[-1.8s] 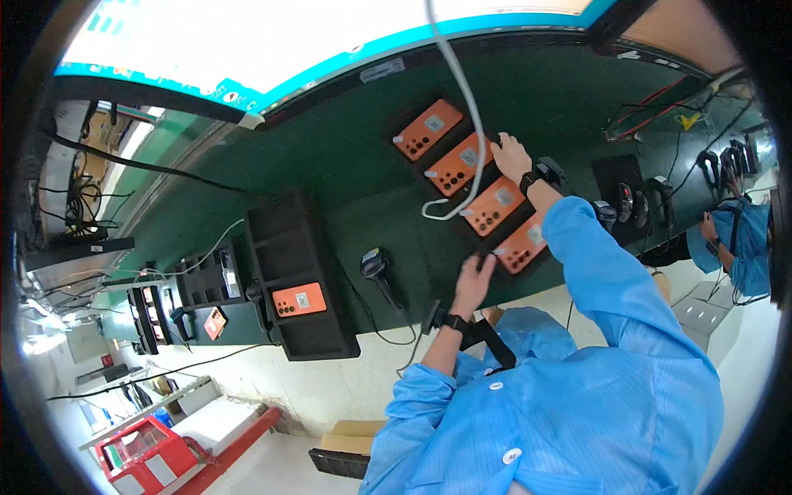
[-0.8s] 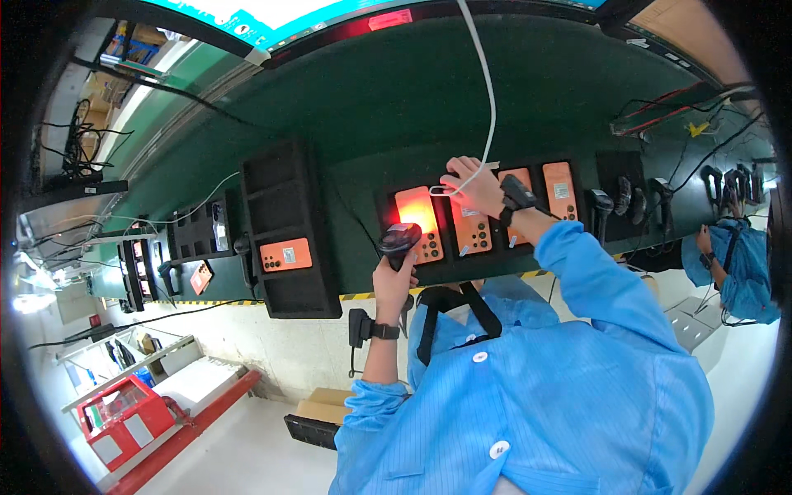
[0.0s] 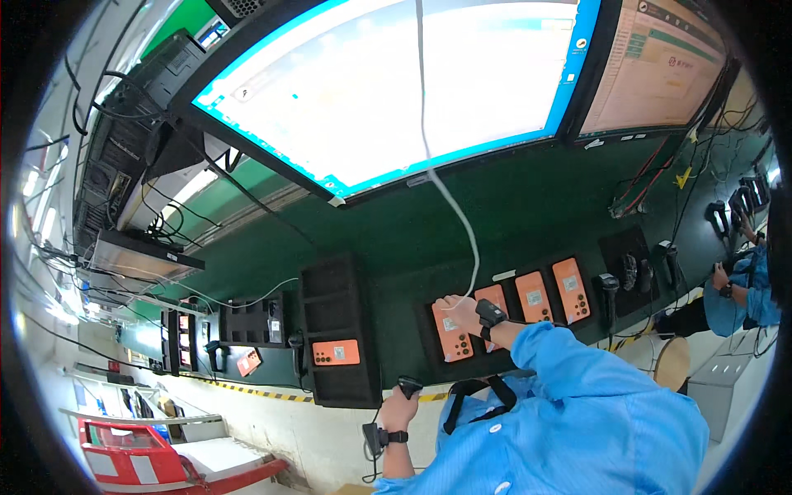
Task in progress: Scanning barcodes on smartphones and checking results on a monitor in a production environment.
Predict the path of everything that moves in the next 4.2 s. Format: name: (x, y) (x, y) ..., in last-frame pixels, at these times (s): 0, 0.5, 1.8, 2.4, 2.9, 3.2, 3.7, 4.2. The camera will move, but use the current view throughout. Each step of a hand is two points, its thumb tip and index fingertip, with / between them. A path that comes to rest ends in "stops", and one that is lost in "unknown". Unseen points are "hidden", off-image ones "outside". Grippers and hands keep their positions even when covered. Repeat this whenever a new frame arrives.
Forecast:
black handheld barcode scanner: (408, 389) (405, 331) stops
left hand: (416, 392)/(399, 392) (418, 336)/(405, 333) (417, 337)/(397, 341) stops
right hand: (450, 318)/(440, 308) (444, 300)/(452, 300) (622, 283)/(631, 267) (619, 279)/(626, 273) (622, 276)/(628, 263) stops

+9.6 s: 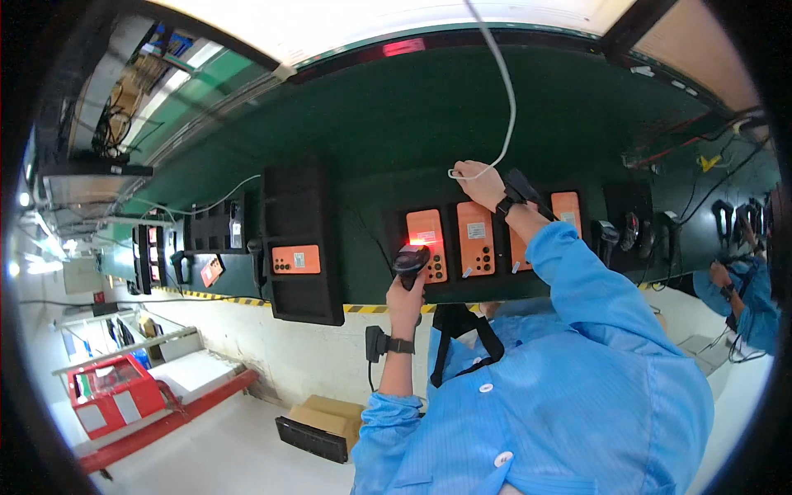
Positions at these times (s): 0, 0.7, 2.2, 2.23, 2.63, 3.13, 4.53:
black handheld barcode scanner: (410, 264) (407, 271) (375, 239) stops
left hand: (421, 275)/(417, 281) (420, 280)/(413, 285) (408, 249)/(388, 242) (409, 250)/(389, 243) (403, 249)/(390, 251) stops
right hand: (456, 175)/(461, 172) (426, 222)/(422, 217) (623, 234)/(632, 221) (622, 234)/(631, 220) (618, 233)/(628, 222) (621, 232)/(630, 221) (625, 228)/(632, 217)

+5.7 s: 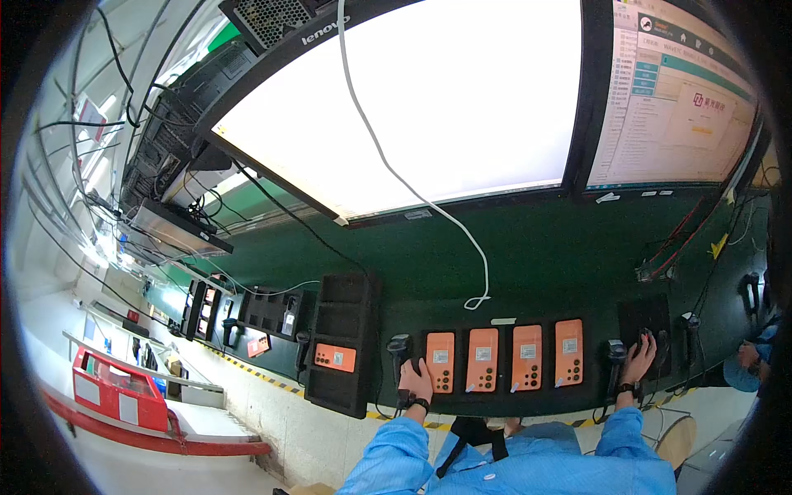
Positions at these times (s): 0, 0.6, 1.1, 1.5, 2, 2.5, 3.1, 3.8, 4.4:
black handheld barcode scanner: (400, 350) (397, 351) (408, 382) (421, 380) (425, 379) (393, 374) (399, 360) stops
left hand: (422, 361)/(410, 361) (404, 363)/(382, 363) (415, 388)/(412, 395) (431, 387)/(427, 393) (432, 389)/(423, 391) (401, 385)/(387, 378) (430, 369)/(414, 356) (421, 364)/(410, 360) (421, 364)/(410, 361)
right hand: (638, 346)/(645, 335) (611, 352)/(614, 349) (444, 349)/(437, 320) (445, 353)/(437, 321) (445, 353)/(439, 321) (619, 345)/(622, 339) (638, 348)/(647, 337) stops

